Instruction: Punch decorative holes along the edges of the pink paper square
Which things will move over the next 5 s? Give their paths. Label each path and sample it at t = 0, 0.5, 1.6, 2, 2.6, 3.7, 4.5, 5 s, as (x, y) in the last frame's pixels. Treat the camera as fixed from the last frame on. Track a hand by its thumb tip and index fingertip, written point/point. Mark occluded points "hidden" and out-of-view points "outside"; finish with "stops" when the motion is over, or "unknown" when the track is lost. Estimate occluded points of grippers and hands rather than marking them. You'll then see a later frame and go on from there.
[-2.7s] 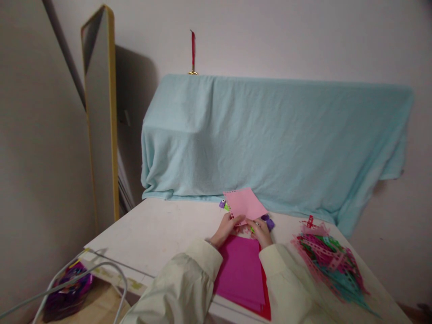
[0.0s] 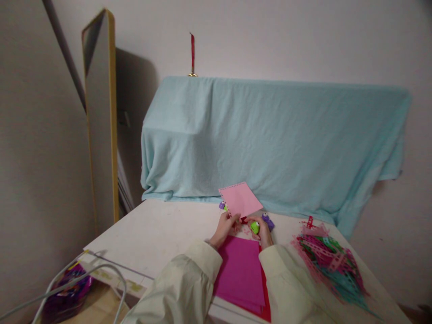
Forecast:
small green craft punch: (253, 228) (252, 226) (244, 226) stops
left hand: (241, 214)/(241, 221) (240, 213)/(240, 219) (239, 213)/(238, 219) (239, 213)/(238, 218) (239, 213)/(238, 219) (241, 215)/(240, 219) (241, 214)/(239, 219) (234, 208)/(237, 217)

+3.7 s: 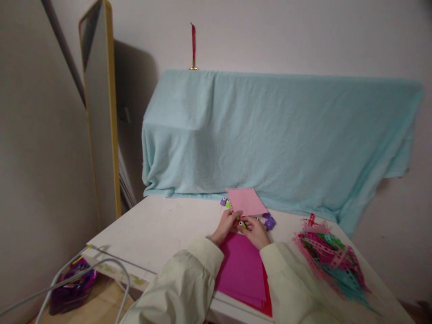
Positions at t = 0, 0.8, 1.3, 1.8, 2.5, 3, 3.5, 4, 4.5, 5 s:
light pink paper square: (246, 202) (245, 197) (241, 193) (241, 195) (240, 189) (243, 190) (244, 191) (248, 194) stops
small green craft punch: (242, 224) (243, 224) (243, 224) (244, 218) (247, 215) (248, 214) (248, 216) (248, 217) stops
left hand: (243, 212)/(241, 216) (242, 211)/(240, 216) (235, 205)/(239, 214) (235, 205)/(236, 211) (239, 207)/(239, 206) (241, 209)/(242, 210) (242, 210)/(243, 210) (244, 213)/(245, 210) (245, 214)/(245, 211) (246, 215)/(246, 215)
right hand: (240, 227)/(239, 220) (241, 226)/(239, 218) (240, 226)/(240, 221) (242, 221)/(242, 216) (249, 217)/(246, 212) (249, 216)/(247, 212) (252, 213)/(248, 212) (251, 213)/(247, 215) (250, 215)/(246, 217) (249, 215)/(249, 218)

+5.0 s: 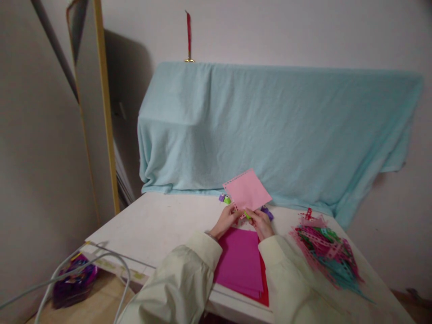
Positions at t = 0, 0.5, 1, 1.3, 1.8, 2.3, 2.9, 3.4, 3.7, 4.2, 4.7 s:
light pink paper square: (247, 191) (242, 191) (243, 191) (244, 191) (244, 192) (244, 193) (245, 191) (246, 192) (246, 193) (239, 190) (238, 194)
small green craft punch: (248, 215) (246, 213) (249, 213) (247, 213) (247, 213) (249, 215) (247, 213) (249, 214) (248, 214) (254, 210) (256, 211)
right hand: (248, 210)/(247, 213) (247, 209)/(245, 212) (250, 208)/(248, 210) (248, 209)/(247, 212) (248, 210)/(245, 211) (248, 210)/(248, 213) (248, 208)/(245, 211) (249, 208)/(248, 214) (248, 208)/(248, 213) (259, 205)/(254, 207) (261, 204)/(255, 212)

